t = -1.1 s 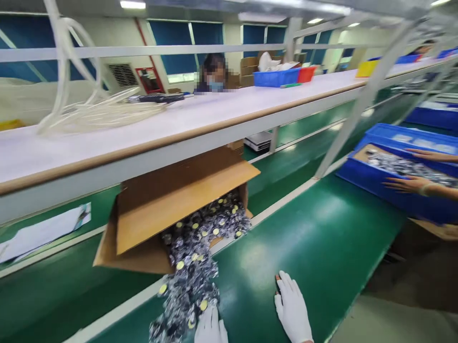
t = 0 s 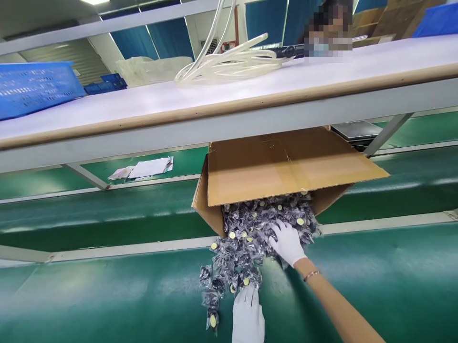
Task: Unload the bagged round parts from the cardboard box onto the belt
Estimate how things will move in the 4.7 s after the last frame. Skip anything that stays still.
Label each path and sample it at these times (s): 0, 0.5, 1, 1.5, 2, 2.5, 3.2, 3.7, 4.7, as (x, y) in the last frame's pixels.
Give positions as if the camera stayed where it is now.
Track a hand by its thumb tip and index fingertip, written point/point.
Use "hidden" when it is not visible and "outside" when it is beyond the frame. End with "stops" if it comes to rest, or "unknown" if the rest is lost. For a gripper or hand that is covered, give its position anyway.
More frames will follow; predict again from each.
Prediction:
bagged black round part with yellow label: hidden (311, 256) (318, 263) (400, 266) (403, 257) stops
bagged black round part with yellow label: hidden hidden hidden (315, 227) (324, 235) (341, 257) (387, 275) (430, 292) hidden
bagged black round part with yellow label: hidden hidden hidden hidden hidden (326, 276) (326, 276) (363, 273) (400, 285)
right hand: (272, 235)/(272, 225) (325, 258)/(328, 252) (318, 263)/(315, 269) (395, 262)/(398, 259) (326, 230)/(323, 230) (344, 245)/(338, 248) (382, 272)/(389, 267) (367, 275)/(360, 267) (324, 268)/(322, 257)

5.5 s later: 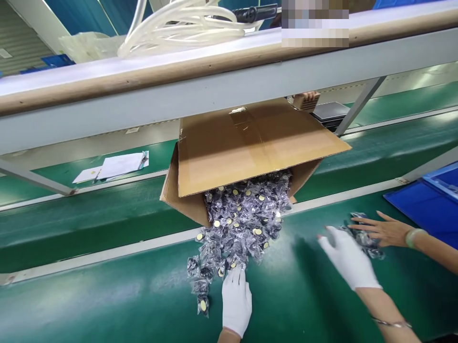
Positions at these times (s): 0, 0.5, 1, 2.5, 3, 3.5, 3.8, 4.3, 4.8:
bagged black round part with yellow label: hidden (288, 233) (313, 238) hidden hidden hidden hidden hidden hidden
bagged black round part with yellow label: hidden hidden hidden hidden (273, 228) (346, 235) (345, 225) (345, 225) hidden
bagged black round part with yellow label: hidden hidden hidden hidden hidden (289, 214) (285, 217) (291, 230) (342, 234)
right hand: (316, 235)/(320, 228) (289, 227)/(291, 224) (318, 233)/(315, 232) unknown

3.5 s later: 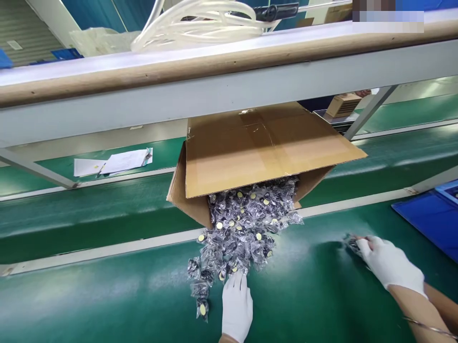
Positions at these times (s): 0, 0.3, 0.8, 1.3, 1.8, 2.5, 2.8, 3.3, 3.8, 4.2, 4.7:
bagged black round part with yellow label: (354, 245) (352, 235) (352, 235) hidden hidden hidden hidden hidden hidden hidden hidden
bagged black round part with yellow label: (293, 219) (289, 222) (294, 236) (348, 243) (350, 244) (350, 244) hidden hidden hidden hidden hidden
bagged black round part with yellow label: hidden hidden hidden hidden hidden hidden (272, 243) (312, 249) (335, 254) stops
bagged black round part with yellow label: hidden hidden hidden hidden hidden hidden hidden hidden (261, 248) (285, 260) (298, 272)
right hand: (349, 234)/(350, 236) (282, 225)/(286, 215) (301, 238)/(301, 242) (346, 243)/(348, 244) (275, 234)/(277, 227) (284, 225)/(283, 217) (273, 243)/(274, 235) (313, 247)/(317, 245) (257, 255)/(257, 244) (287, 251)/(284, 253) (290, 271)/(293, 276)

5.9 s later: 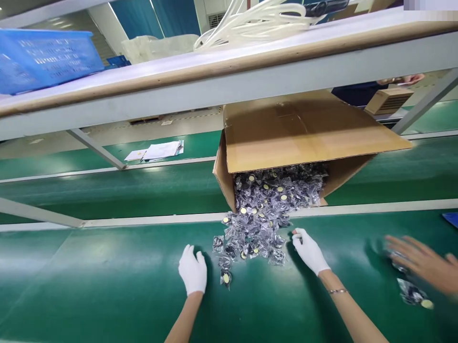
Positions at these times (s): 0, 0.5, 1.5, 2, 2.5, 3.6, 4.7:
bagged black round part with yellow label: (277, 256) (277, 256) (276, 246) hidden hidden hidden hidden
bagged black round part with yellow label: hidden hidden hidden hidden (317, 219) (317, 219) (305, 235)

